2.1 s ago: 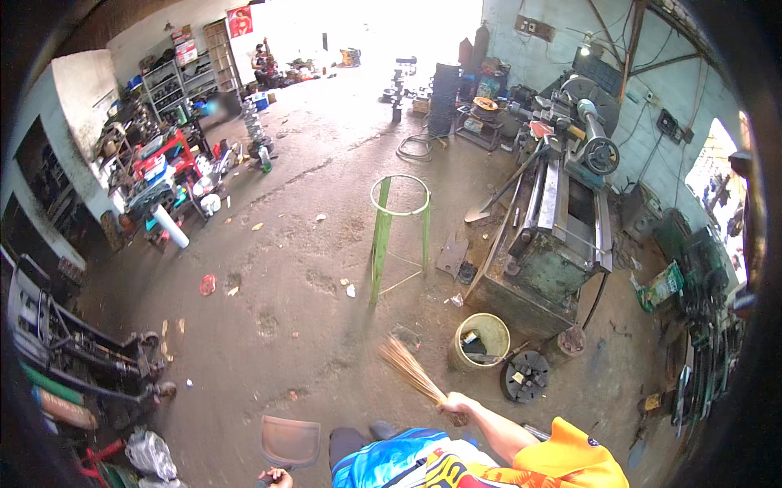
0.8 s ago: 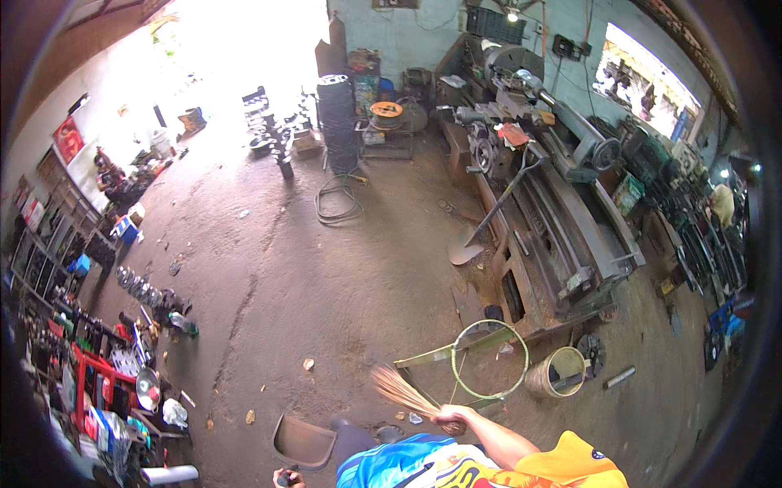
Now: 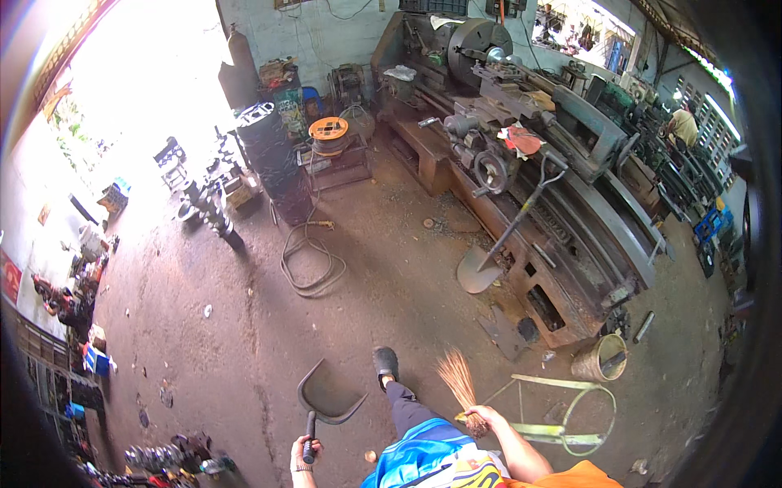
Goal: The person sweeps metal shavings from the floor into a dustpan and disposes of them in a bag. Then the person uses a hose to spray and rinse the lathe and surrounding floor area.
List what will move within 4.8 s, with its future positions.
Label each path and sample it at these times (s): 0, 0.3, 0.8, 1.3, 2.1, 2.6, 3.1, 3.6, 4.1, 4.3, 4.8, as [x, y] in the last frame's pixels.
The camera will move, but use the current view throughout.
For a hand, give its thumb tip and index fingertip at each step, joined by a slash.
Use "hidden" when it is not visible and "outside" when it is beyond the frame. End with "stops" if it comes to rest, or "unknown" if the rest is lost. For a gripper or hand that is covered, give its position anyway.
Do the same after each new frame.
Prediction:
brown stick broom: [463, 392] [438, 331] [396, 218] [403, 183] [376, 150] [382, 147] [384, 164] [384, 177] [391, 164] [400, 190] [395, 175]
dark long-handled dustpan: [331, 394] [326, 312] [319, 229] [339, 216] [351, 168] [353, 165] [354, 161] [355, 161] [367, 160] [367, 158] [371, 167]
left hand: [306, 436]/[310, 442] [285, 351]/[296, 355] [300, 248]/[304, 250] [326, 183]/[326, 185] [326, 149]/[328, 159] [324, 146]/[328, 150] [317, 149]/[321, 156] [316, 150]/[320, 159] [322, 152]/[324, 160] [323, 152]/[324, 158] [322, 157]/[324, 165]
right hand: [466, 413]/[464, 415] [436, 349]/[437, 354] [401, 237]/[403, 240] [403, 198]/[404, 202] [379, 159]/[384, 154] [381, 153]/[390, 147] [375, 171]/[388, 168] [372, 185]/[384, 186] [381, 174]/[392, 174] [386, 198]/[400, 200] [382, 186]/[396, 186]

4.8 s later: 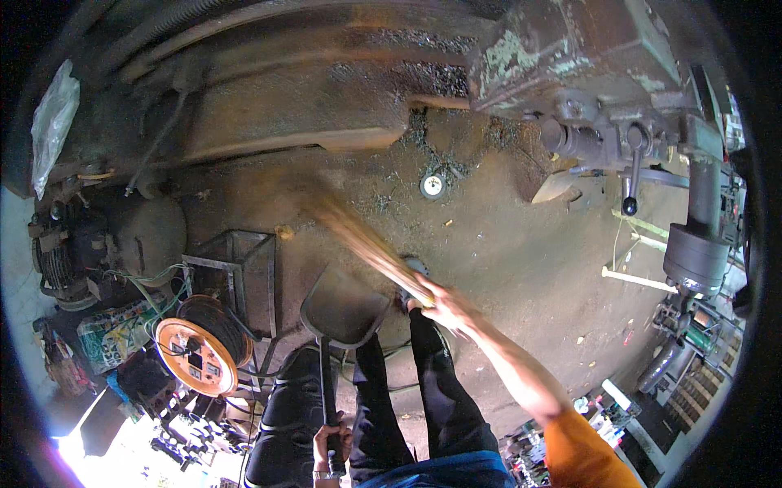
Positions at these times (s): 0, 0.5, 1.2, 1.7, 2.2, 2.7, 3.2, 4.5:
brown stick broom: [371, 250] [427, 278] [416, 299] [409, 335] [445, 333] [405, 292] [389, 296] [401, 292]
dark long-handled dustpan: [343, 307] [346, 309] [314, 257] [313, 255] [314, 256] [316, 256] [320, 243] [320, 243]
left hand: [335, 430]/[344, 418] [332, 425]/[338, 427] [284, 330]/[287, 334] [275, 321]/[275, 324] [273, 322]/[274, 324] [264, 322]/[268, 325] [308, 356]/[330, 339] [426, 377]/[408, 356]
right hand: [425, 312]/[421, 273] [485, 344]/[479, 308] [401, 331]/[401, 336] [399, 351]/[398, 355] [440, 382]/[438, 380] [403, 342]/[404, 341] [368, 351]/[395, 327] [447, 193]/[440, 176]

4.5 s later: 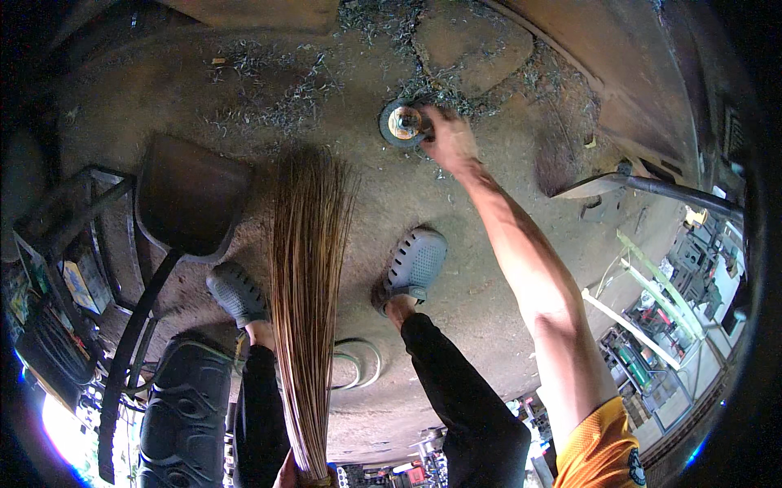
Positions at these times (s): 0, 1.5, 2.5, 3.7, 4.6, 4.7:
brown stick broom: [307, 317] [303, 334] [467, 342] [333, 332] [418, 231] [399, 248]
small round grinding disc: [404, 123] [721, 113] hidden hidden hidden hidden
left hand: [331, 487]/[304, 442] [324, 454]/[310, 428] outside/[452, 473] [305, 472]/[260, 443] [309, 459]/[267, 432] [310, 459]/[267, 432]
right hand: [427, 144]/[423, 110] [700, 133]/[698, 137] [441, 448]/[477, 390] [325, 420]/[327, 421] [386, 338]/[399, 303] [376, 352]/[389, 311]

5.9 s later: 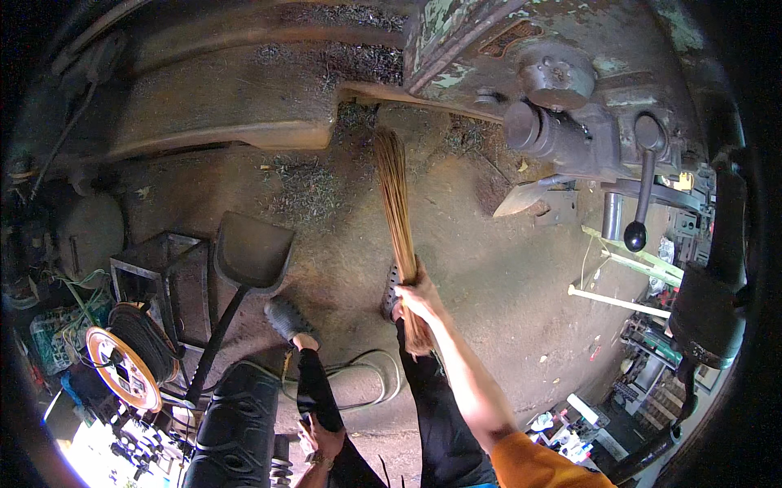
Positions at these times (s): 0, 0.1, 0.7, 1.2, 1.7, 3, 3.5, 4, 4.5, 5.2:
brown stick broom: [402, 238] [381, 264] [402, 265] [411, 263] [420, 299] [342, 320] [338, 334] [331, 305] [306, 321] [343, 299]
dark long-handled dustpan: [253, 253] [253, 253] [253, 253] [253, 253] [253, 253] [245, 254] [237, 271] [229, 265] [232, 263] [244, 254]
left hand: [345, 432]/[309, 413] [343, 430]/[308, 411] [342, 431]/[310, 411] [342, 431]/[308, 411] [344, 430]/[310, 411] [193, 347]/[212, 350] [202, 353]/[206, 358] [178, 336]/[188, 336] [194, 336]/[194, 340] [209, 335]/[208, 339]
right hand: [394, 299]/[400, 290] [385, 316]/[390, 299] [402, 308]/[409, 284] [404, 302]/[405, 300] [400, 325]/[399, 329] [337, 345]/[340, 351] [323, 349]/[325, 357] [318, 341]/[321, 345] [308, 364]/[310, 369] [345, 357]/[351, 359]

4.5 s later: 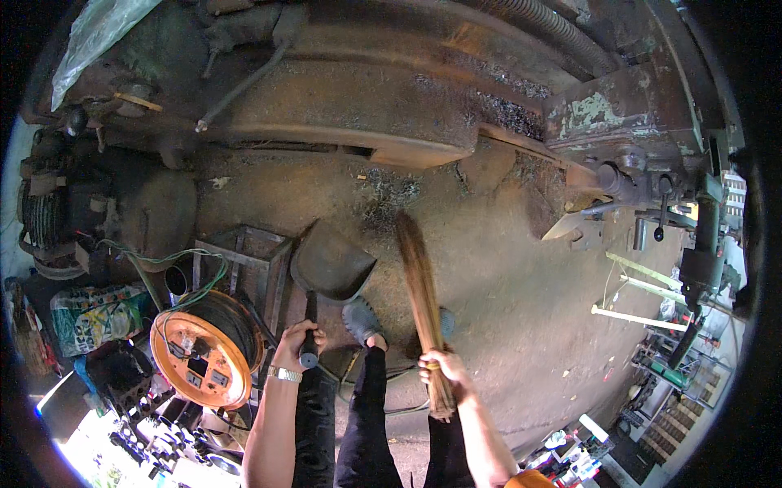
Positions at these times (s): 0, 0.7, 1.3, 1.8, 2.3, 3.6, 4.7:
brown stick broom: [424, 311] [454, 293] [428, 312] [407, 319] [380, 320] [419, 334] [373, 318]
dark long-handled dustpan: [331, 261] [347, 252] [343, 253] [337, 257] [332, 260] [331, 269] [315, 263]
left hand: [310, 326]/[309, 330] [330, 324]/[328, 328] [334, 320]/[334, 320] [322, 319]/[324, 326] [322, 326]/[322, 331] [315, 353]/[314, 356] [324, 345]/[325, 346]
right hand: [424, 349]/[423, 355] [455, 341]/[457, 344] [437, 357]/[440, 362] [427, 359]/[428, 345] [392, 355]/[392, 346] [437, 387]/[439, 390] [400, 362]/[400, 321]

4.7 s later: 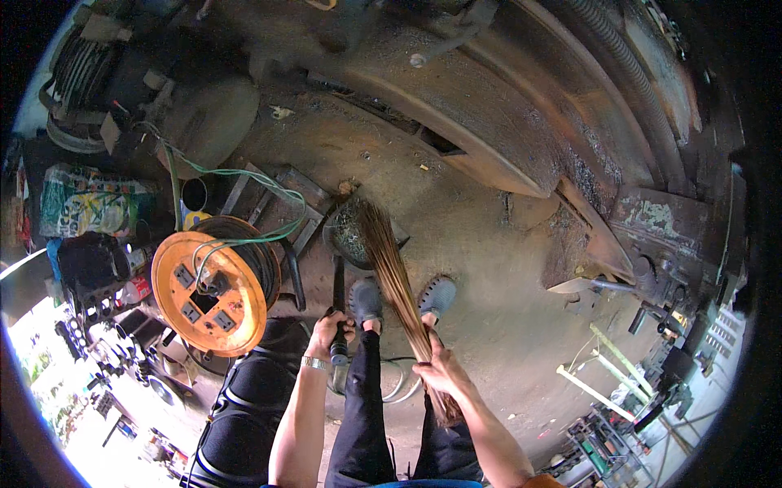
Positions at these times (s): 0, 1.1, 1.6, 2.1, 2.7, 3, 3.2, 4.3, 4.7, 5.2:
brown stick broom: [402, 307] [411, 312] [426, 255] [436, 308] [476, 328] [440, 318] [463, 362] [464, 399] [523, 330] [489, 421]
dark long-handled dustpan: [357, 232] [360, 228] [364, 239] [358, 243] [377, 249] [399, 249] [414, 249] [417, 280] [446, 306] [485, 313]
left hand: [344, 318]/[343, 319] [341, 309]/[338, 311] [331, 322]/[332, 327] [329, 321]/[329, 328] [319, 322]/[319, 329] [333, 312]/[332, 316] [335, 310]/[335, 314] [311, 395]/[314, 401] [332, 413]/[340, 414] [352, 429]/[358, 425]
right hand: [414, 357]/[427, 319] [424, 358]/[435, 325] [427, 312]/[445, 279] [443, 358]/[454, 327] [460, 368]/[460, 362] [434, 345]/[433, 345] [453, 409]/[454, 392] [469, 382]/[460, 386] [497, 387]/[503, 361] [457, 441]/[455, 439]

